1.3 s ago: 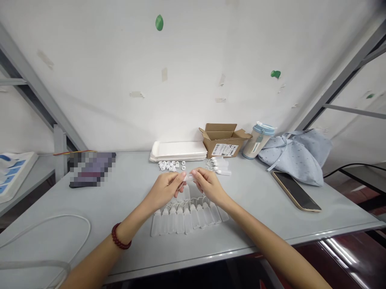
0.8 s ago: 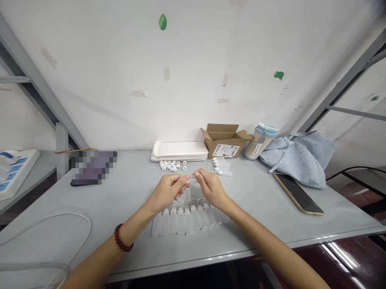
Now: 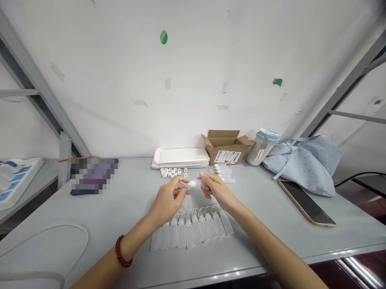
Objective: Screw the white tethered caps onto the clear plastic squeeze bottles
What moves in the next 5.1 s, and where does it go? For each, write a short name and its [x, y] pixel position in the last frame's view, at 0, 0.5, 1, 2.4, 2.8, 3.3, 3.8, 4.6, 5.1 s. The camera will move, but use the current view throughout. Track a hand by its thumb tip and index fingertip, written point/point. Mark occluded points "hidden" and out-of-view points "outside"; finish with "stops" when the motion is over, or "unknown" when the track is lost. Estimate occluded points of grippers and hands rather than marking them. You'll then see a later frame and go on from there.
clear plastic squeeze bottle: [197, 183] [223, 162] [223, 167] stops
clear plastic squeeze bottle: [188, 202] [188, 202] [188, 202] [189, 195] [188, 188] [187, 190] [191, 188] [193, 189] [194, 189]
small white bottle cap: [192, 184] [217, 160] [218, 166] stops
small white bottle cap: hidden hidden [166, 173] [169, 176] [182, 180] [185, 180] [186, 184] [187, 187] [188, 188]
left hand: [186, 189]/[188, 185] [174, 178]/[175, 176] [167, 177]/[168, 177] [169, 178]/[173, 177] [184, 180]/[184, 177] [185, 181]/[186, 177] [185, 183]/[185, 181] [189, 186]/[183, 187] [192, 190]/[192, 191]
right hand: [199, 172]/[200, 183] [223, 161]/[224, 160] [228, 164]/[224, 164] [192, 197]/[188, 202] [191, 193]/[185, 193] [189, 199]/[188, 201] [196, 186]/[197, 189] [197, 181]/[195, 187] [198, 181]/[197, 186]

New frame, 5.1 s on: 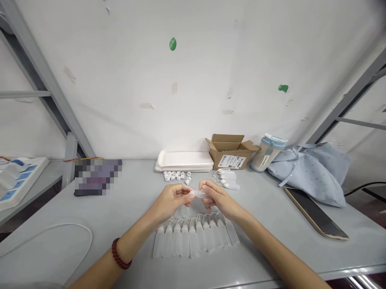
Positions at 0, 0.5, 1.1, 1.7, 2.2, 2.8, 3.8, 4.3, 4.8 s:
clear plastic squeeze bottle: [200, 194] [202, 196] [202, 196] [201, 193] [202, 192] [203, 195] [204, 193] [227, 174] [231, 167]
small white bottle cap: [192, 193] [195, 196] [196, 196] [195, 193] [196, 192] [197, 196] [198, 195] [221, 171] [225, 166]
left hand: [197, 195]/[196, 196] [198, 196]/[195, 205] [199, 198]/[197, 209] [197, 194]/[194, 207] [194, 188]/[192, 203] [198, 199]/[194, 205] [198, 198]/[191, 214] [185, 188]/[190, 190] [190, 183]/[194, 185]
right hand: [203, 186]/[202, 192] [203, 187]/[202, 194] [203, 186]/[202, 193] [201, 191]/[197, 195] [202, 188]/[202, 195] [203, 188]/[204, 199] [204, 186]/[210, 197] [220, 168]/[224, 178] [230, 168]/[226, 166]

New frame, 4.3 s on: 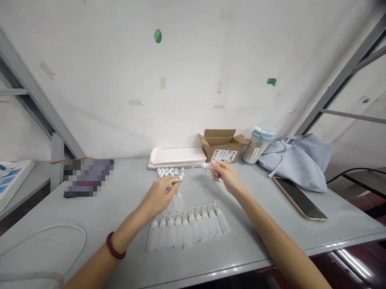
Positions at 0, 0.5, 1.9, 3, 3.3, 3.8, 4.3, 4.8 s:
clear plastic squeeze bottle: [217, 167] [223, 161] [221, 164] stops
clear plastic squeeze bottle: [179, 202] [179, 202] [179, 202] [179, 202] [180, 202] [182, 199] [186, 185] [186, 188]
small white bottle cap: hidden hidden [182, 178] [173, 173] [172, 173] [175, 177] [177, 179] [182, 181]
left hand: [178, 183]/[183, 185] [183, 178]/[188, 180] [184, 180]/[182, 191] [175, 176]/[175, 175] [175, 174]/[174, 171] [179, 178]/[175, 176] [180, 178]/[179, 176] [184, 179]/[184, 177]
right hand: [212, 162]/[216, 171] [223, 162]/[219, 160] [218, 161]/[214, 164] [203, 172]/[200, 177] [184, 204]/[177, 209] [183, 201]/[181, 206] [187, 192]/[183, 195] [188, 196]/[185, 201]

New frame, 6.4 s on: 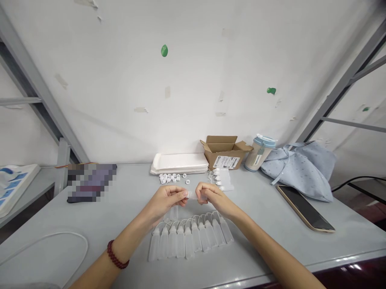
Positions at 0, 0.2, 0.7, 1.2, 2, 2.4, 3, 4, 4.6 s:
left hand: [190, 192]/[189, 197] [190, 195]/[189, 192] [193, 195]/[191, 206] [192, 193]/[183, 210] [194, 199]/[191, 204] [192, 198]/[189, 209] [191, 198]/[192, 201] [192, 196]/[192, 200] [192, 197]/[188, 207]
right hand: [202, 193]/[201, 199] [202, 192]/[201, 197] [201, 194]/[201, 199] [201, 192]/[201, 198] [200, 191]/[200, 195] [198, 189]/[196, 193] [194, 189]/[194, 196] [197, 186]/[202, 199] [195, 188]/[201, 200]

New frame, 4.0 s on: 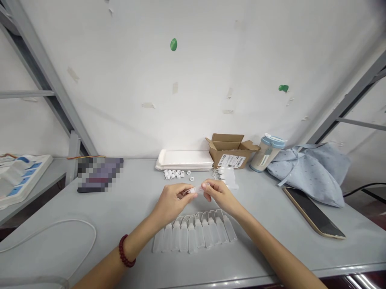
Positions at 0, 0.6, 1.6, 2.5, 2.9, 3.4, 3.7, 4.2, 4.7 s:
clear plastic squeeze bottle: [200, 189] [200, 192] [198, 190] [200, 190] [201, 194] [208, 191] [228, 168] stops
small white bottle cap: [193, 190] [193, 192] [193, 192] [194, 191] [196, 195] [202, 192] [222, 167] [222, 170] [221, 170]
small white bottle cap: [192, 179] [192, 179] [192, 179] [192, 179] [192, 179] [192, 179] [192, 179] [190, 178] [183, 182]
left hand: [197, 193]/[196, 196] [197, 193]/[192, 203] [196, 186]/[192, 205] [196, 190]/[195, 199] [198, 192]/[192, 207] [203, 193]/[201, 199] [193, 176]/[198, 175] [192, 183]/[192, 184] [186, 184]/[184, 182]
right hand: [202, 183]/[207, 196] [200, 184]/[205, 197] [199, 190]/[194, 189] [200, 186]/[197, 194] [200, 184]/[208, 197] [204, 180]/[218, 191] [228, 165]/[229, 175] [233, 182]/[228, 178] [232, 184]/[228, 179]

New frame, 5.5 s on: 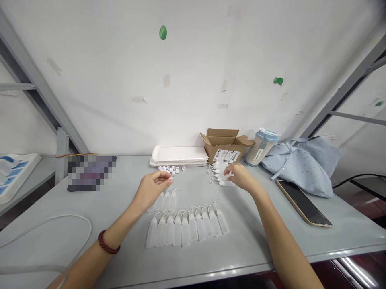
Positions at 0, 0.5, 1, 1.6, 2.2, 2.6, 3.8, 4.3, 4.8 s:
clear plastic squeeze bottle: [173, 201] [173, 201] [173, 201] [184, 187] [181, 196] [185, 195] [190, 190] [192, 191] [193, 193]
small white bottle cap: [171, 178] [173, 179] [169, 177] [174, 180] [179, 185] [179, 184] [182, 190] [184, 191] [185, 193]
left hand: [174, 180]/[171, 178] [175, 180]/[173, 178] [172, 178]/[170, 175] [177, 181]/[173, 172] [179, 182]/[179, 179] [180, 183]/[179, 179] [185, 191]/[180, 182] [186, 190]/[186, 195] [188, 195]/[189, 198]
right hand: [229, 179]/[224, 177] [224, 176]/[221, 179] [177, 205]/[169, 206] [188, 190]/[183, 190] [182, 200]/[184, 203] [186, 194]/[187, 196] [190, 183]/[193, 187] [191, 182]/[194, 187] [192, 180]/[194, 186]

